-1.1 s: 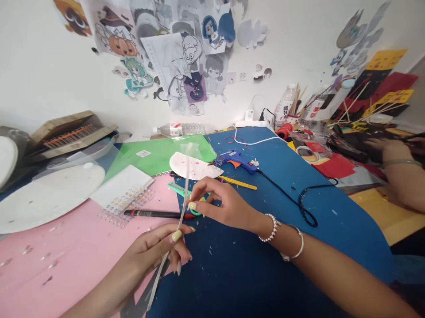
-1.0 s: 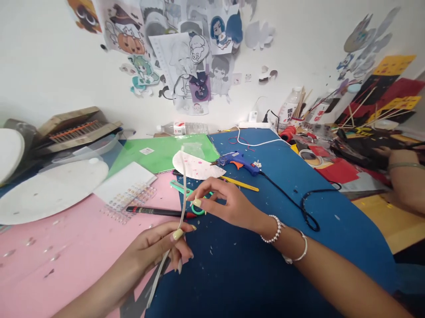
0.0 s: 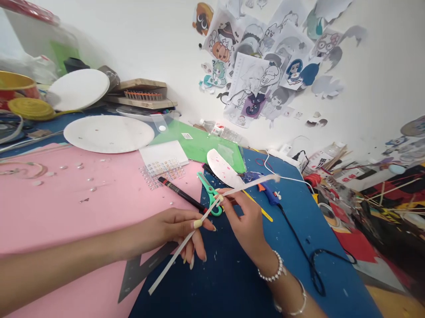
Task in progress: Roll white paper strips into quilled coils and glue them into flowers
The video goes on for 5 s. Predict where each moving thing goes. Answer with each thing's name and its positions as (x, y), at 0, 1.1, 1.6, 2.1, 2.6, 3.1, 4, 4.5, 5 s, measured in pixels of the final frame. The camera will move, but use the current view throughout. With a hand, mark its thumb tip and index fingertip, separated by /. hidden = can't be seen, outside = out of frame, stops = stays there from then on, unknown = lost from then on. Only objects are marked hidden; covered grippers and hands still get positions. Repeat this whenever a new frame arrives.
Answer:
white paper strip: (210, 208) (188, 236) (189, 236) (193, 237) (188, 237) (190, 220) (184, 197) (177, 200) (177, 202)
left hand: (206, 222)/(215, 233) (204, 223)/(212, 235) (206, 226)/(213, 237) (206, 225)/(211, 242) (205, 238)/(206, 246) (200, 228)/(200, 238) (198, 202)/(199, 209) (200, 214)/(205, 215) (199, 218)/(202, 225)
right hand: (225, 201)/(215, 194) (228, 199)/(216, 187) (224, 197)/(212, 202) (229, 194)/(218, 198) (228, 195)/(216, 198) (228, 197)/(213, 200) (205, 229)/(205, 233) (207, 226)/(212, 232) (210, 221)/(215, 228)

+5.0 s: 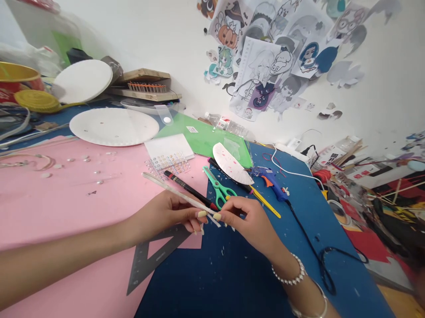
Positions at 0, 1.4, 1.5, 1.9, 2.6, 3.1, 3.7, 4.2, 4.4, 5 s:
white paper strip: (183, 196) (190, 189) (197, 181) (190, 188) (198, 211) (200, 208) (202, 205) (205, 200) stops
left hand: (206, 212)/(208, 220) (202, 202)/(208, 201) (199, 194)/(202, 184) (190, 192)/(201, 173) (196, 211)/(207, 210) (194, 211)/(204, 209) (193, 206)/(201, 212) (193, 200)/(203, 203) (194, 200)/(202, 206) (195, 195)/(195, 205)
right hand: (216, 215)/(221, 223) (223, 209)/(222, 212) (227, 206)/(226, 206) (230, 205)/(224, 195) (228, 210)/(224, 202) (229, 208)/(225, 202) (234, 203)/(230, 200) (234, 204)/(230, 197) (235, 202)/(230, 199) (242, 199)/(236, 202)

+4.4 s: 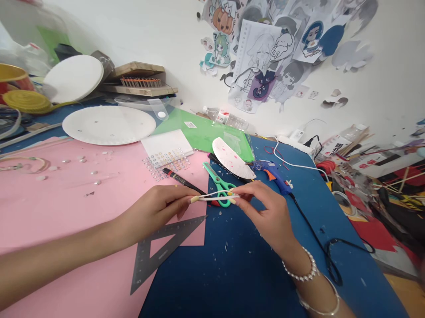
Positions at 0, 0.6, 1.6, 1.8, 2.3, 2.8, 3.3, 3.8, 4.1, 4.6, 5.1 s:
white paper strip: (206, 197) (206, 195) (205, 185) (205, 187) (207, 189) (206, 191) (205, 194) (178, 251) (183, 260) (183, 260) (186, 259)
left hand: (195, 197)/(203, 202) (195, 192)/(196, 202) (186, 186)/(196, 186) (185, 187)/(197, 187) (189, 189)/(195, 193) (191, 193)/(192, 199) (194, 199)/(198, 199) (207, 232)/(213, 235) (211, 242)/(214, 249) (212, 235)/(214, 245) (214, 238)/(211, 244)
right hand: (237, 198)/(232, 195) (243, 195)/(238, 198) (248, 189)/(243, 188) (245, 189)/(241, 193) (245, 188)/(241, 194) (245, 189)/(241, 193) (247, 186)/(241, 191) (220, 216)/(218, 224) (217, 219)/(214, 222) (220, 211)/(213, 213) (218, 213)/(211, 205)

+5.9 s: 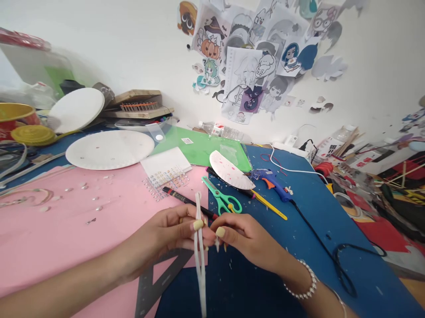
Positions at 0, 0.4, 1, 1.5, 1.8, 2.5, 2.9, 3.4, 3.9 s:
white paper strip: (200, 252) (200, 224) (196, 209) (181, 264) (187, 262) (188, 248) (188, 242) stops
yellow tweezers: (269, 205) (269, 205) (269, 205) (269, 205) (269, 205) (259, 197) (261, 197) (255, 189) (229, 213)
left hand: (204, 222)/(205, 229) (196, 208)/(200, 212) (193, 205)/(194, 208) (201, 217)/(211, 221) (212, 246)/(206, 259) (212, 237)/(200, 249) (210, 228)/(204, 239) stops
right hand: (216, 233)/(209, 238) (212, 245)/(211, 248) (222, 228)/(216, 227) (225, 226)/(217, 229) (227, 222)/(223, 211) (262, 198)/(261, 199) (263, 199)/(264, 199) (261, 193)/(255, 191) (235, 216)/(227, 217)

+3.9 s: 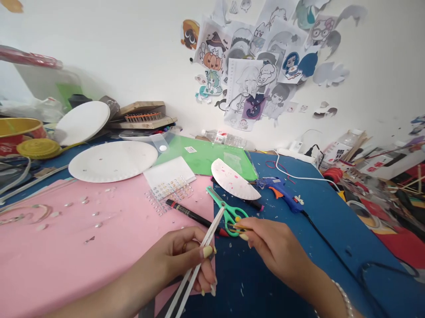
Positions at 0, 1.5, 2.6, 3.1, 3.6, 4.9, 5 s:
yellow tweezers: (239, 229) (225, 244) (225, 244) (225, 248) (228, 241) stops
left hand: (218, 245)/(213, 257) (214, 248)/(216, 270) (215, 249)/(215, 269) (213, 247)/(215, 270) (214, 247)/(217, 274) (216, 250)/(229, 243) (217, 251)/(230, 244)
right hand: (245, 232)/(236, 232) (230, 250)/(228, 249) (230, 250)/(228, 247) (231, 254)/(227, 253) (236, 245)/(231, 247) (231, 249)/(227, 242) (230, 249)/(227, 241)

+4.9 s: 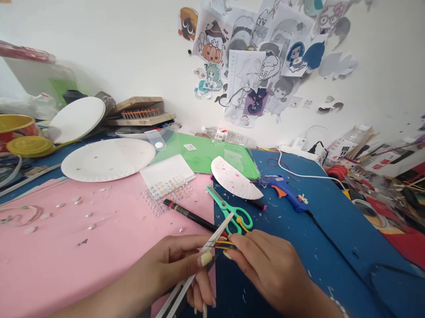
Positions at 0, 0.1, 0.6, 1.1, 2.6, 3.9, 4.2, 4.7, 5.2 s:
left hand: (216, 255)/(230, 246) (217, 256)/(231, 247) (217, 258)/(231, 249) (218, 251)/(231, 250) (217, 260)/(231, 265) (218, 256)/(230, 252) (217, 255)/(230, 255) (218, 254)/(231, 255) (217, 256)/(230, 251)
right hand: (232, 253)/(228, 245) (232, 253)/(228, 244) (236, 253)/(232, 247) (235, 250)/(232, 240) (231, 262)/(227, 250) (233, 257)/(229, 250) (233, 253)/(231, 240) (233, 256)/(231, 249) (232, 260)/(229, 255)

